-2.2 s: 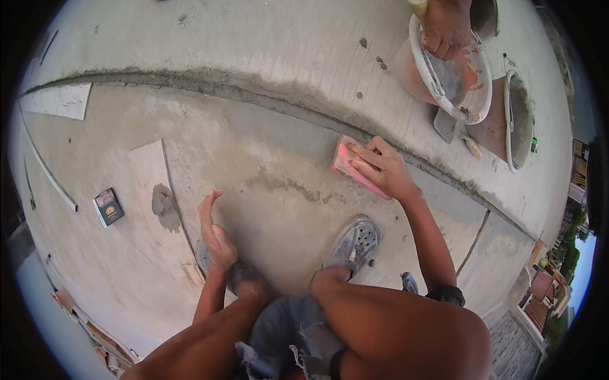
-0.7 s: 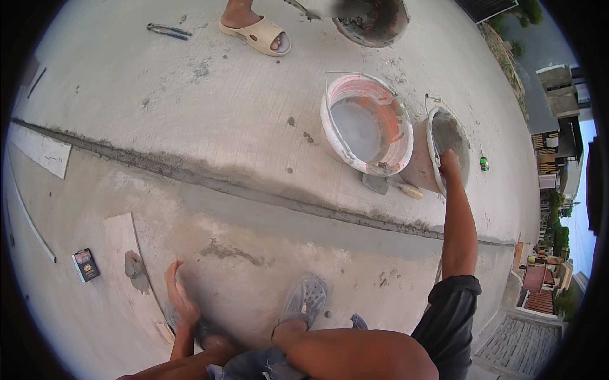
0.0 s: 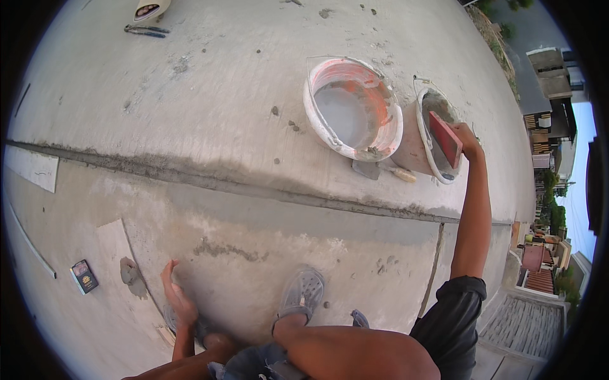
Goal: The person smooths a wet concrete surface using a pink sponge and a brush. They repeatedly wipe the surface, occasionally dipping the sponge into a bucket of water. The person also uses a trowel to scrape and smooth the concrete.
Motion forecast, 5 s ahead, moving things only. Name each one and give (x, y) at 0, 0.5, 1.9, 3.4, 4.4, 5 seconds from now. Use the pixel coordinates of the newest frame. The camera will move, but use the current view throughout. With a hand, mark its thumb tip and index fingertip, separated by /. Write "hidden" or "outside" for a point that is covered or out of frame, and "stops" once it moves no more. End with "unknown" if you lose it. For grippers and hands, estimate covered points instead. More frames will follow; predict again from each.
pink plastering float: (444, 139) (465, 169) (461, 183) (296, 270) (191, 269) (168, 300)
wide paintbrush with yellow bristles: hidden hidden (447, 161) (221, 232) (168, 271) (160, 285)
left hand: (173, 283)/(170, 261) (181, 279)/(177, 258) (215, 245)/(220, 221) (248, 251)/(248, 219) (178, 297)/(158, 262) (188, 304)/(175, 278)
right hand: (441, 125)/(441, 135) (467, 160)/(460, 160) (474, 174)/(466, 169) (281, 241)/(257, 229) (191, 268)/(190, 247) (181, 298)/(177, 284)

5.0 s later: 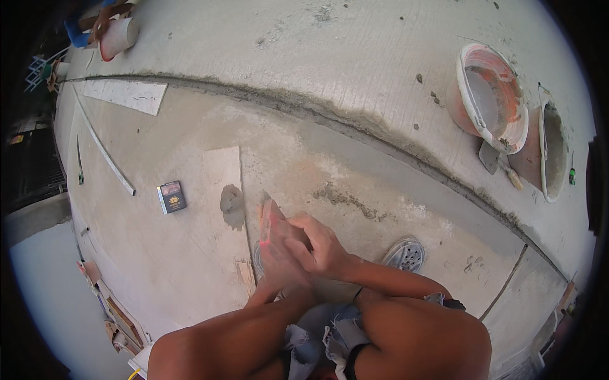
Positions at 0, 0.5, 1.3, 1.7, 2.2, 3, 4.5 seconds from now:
pink plastering float: (273, 237) (331, 246) (394, 197) (370, 204) (348, 193) (327, 167) (364, 130)
wide paintbrush with yellow bristles: (264, 220) (267, 220) (277, 222) (281, 221) (280, 219) (289, 220) (275, 216)
left hand: (290, 246)/(281, 217) (257, 230)/(280, 224) (258, 234)/(292, 242) (260, 232)/(296, 237) (260, 232)/(299, 239) (269, 230)/(300, 224) (257, 230)/(285, 223)
right hand: (290, 238)/(289, 223) (335, 235)/(326, 224) (393, 194)/(393, 176) (370, 207)/(367, 189) (345, 192)/(344, 177) (320, 168)/(320, 153) (345, 115)/(365, 126)

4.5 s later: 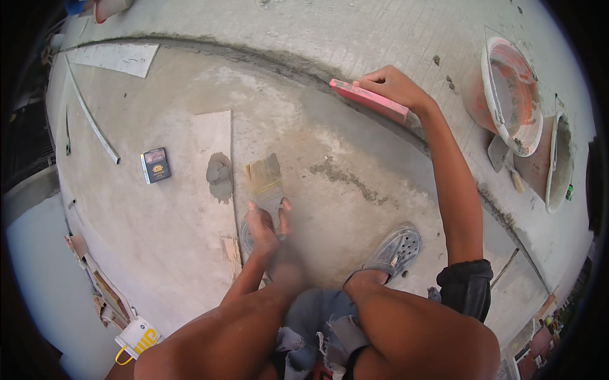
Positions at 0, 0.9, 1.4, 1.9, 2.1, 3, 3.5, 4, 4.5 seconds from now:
pink plastering float: (373, 102) (378, 108) (443, 148) (458, 166) (451, 154) (359, 187) (428, 183) (408, 168) (361, 187)
wide paintbrush with yellow bristles: (266, 186) (266, 182) (271, 184) (288, 185) (289, 183) (340, 187) (269, 182) (263, 181) (262, 183)
left hand: (246, 201)/(277, 194) (246, 198)/(277, 193) (249, 200)/(281, 202) (264, 197)/(291, 193) (266, 196)/(290, 190) (314, 203)/(329, 187) (254, 199)/(278, 201) (249, 201)/(275, 202) (249, 203)/(275, 203)
right hand: (355, 83)/(375, 98) (366, 93)/(368, 97) (429, 129)/(426, 130) (445, 150)/(443, 148) (439, 138)/(435, 136) (366, 178)/(368, 153) (427, 178)/(439, 160) (397, 169)/(406, 151) (370, 177)/(373, 155)

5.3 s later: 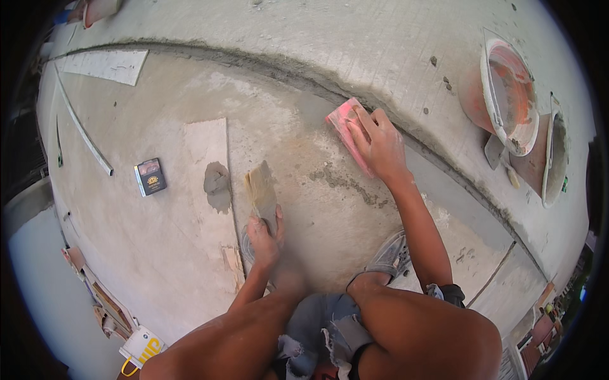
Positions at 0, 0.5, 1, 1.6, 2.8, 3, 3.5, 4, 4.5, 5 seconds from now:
pink plastering float: (353, 134) (320, 193) (349, 236) (368, 100) (412, 141) (448, 166) (423, 148) (445, 158) (484, 191) (481, 193)
wide paintbrush with yellow bristles: (263, 194) (275, 190) (267, 194) stops
left hand: (249, 216)/(273, 210) (263, 212)/(285, 204) (261, 214)/(273, 202) (255, 211)/(275, 208) (249, 213)/(271, 207) stops
right hand: (342, 138)/(346, 120) (318, 168)/(314, 147) (347, 216)/(339, 197) (356, 83)/(365, 95) (400, 128)/(399, 128) (435, 150)/(433, 148) (415, 136)/(412, 135) (436, 145)/(432, 145) (473, 176)/(471, 174) (473, 181)/(470, 179)

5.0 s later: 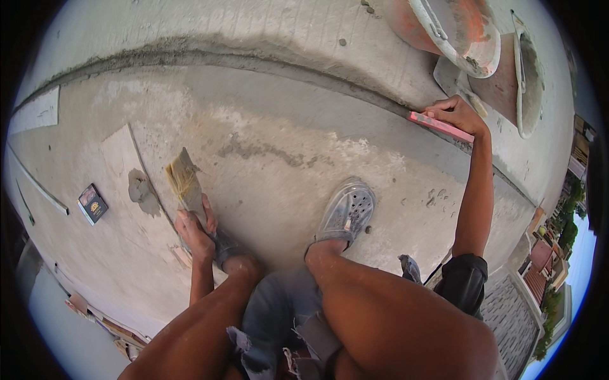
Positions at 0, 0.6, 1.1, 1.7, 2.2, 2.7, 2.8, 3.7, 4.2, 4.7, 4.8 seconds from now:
pink plastering float: (442, 127) (391, 141) (311, 150) (271, 153) (241, 122) (174, 203) (164, 215) (164, 217) (186, 166) (195, 93) (194, 90)
wide paintbrush with yellow bristles: (187, 183) (187, 182) (188, 184) (191, 182) (197, 180) (142, 235) (133, 242) (145, 247) (146, 236) (178, 205) (177, 206)
left hand: (176, 210)/(199, 197) (176, 209)/(198, 195) (178, 209)/(201, 195) (181, 208)/(206, 195) (185, 209)/(202, 181) (143, 260)/(166, 240) (136, 266)/(155, 245) (149, 270)/(167, 247) (147, 262)/(171, 240) (171, 235)/(198, 210) (172, 234)/(198, 207)
right hand: (429, 114)/(426, 113) (390, 139)/(398, 121) (321, 142)/(323, 120) (273, 145)/(273, 122) (232, 123)/(237, 103) (168, 202)/(159, 180) (163, 219)/(148, 200) (163, 222)/(158, 209) (166, 158)/(173, 166) (194, 94)/(190, 69) (193, 91)/(191, 67)

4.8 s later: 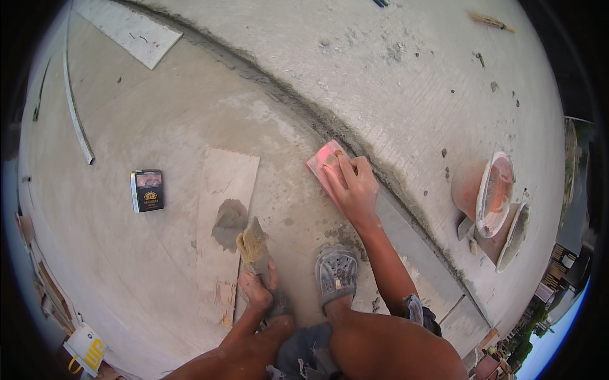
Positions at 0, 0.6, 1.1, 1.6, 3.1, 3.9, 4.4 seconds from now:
pink plastering float: (331, 173) (342, 178) (321, 165) (323, 163) (260, 258) (300, 146) (301, 165)
wide paintbrush with yellow bristles: (254, 251) (254, 248) (254, 249) (255, 248) (174, 272) (254, 256) (258, 259)
left hand: (246, 275)/(268, 259) (245, 272)/(267, 262) (248, 271)/(263, 260) (247, 271)/(265, 260) (172, 295)/(200, 277) (248, 281)/(268, 269) (252, 281)/(270, 269)
right hand: (329, 173)/(340, 154) (340, 174)/(345, 159) (319, 165)/(327, 146) (319, 164)/(325, 147) (243, 246)/(246, 250) (296, 145)/(303, 129) (299, 160)/(303, 144)

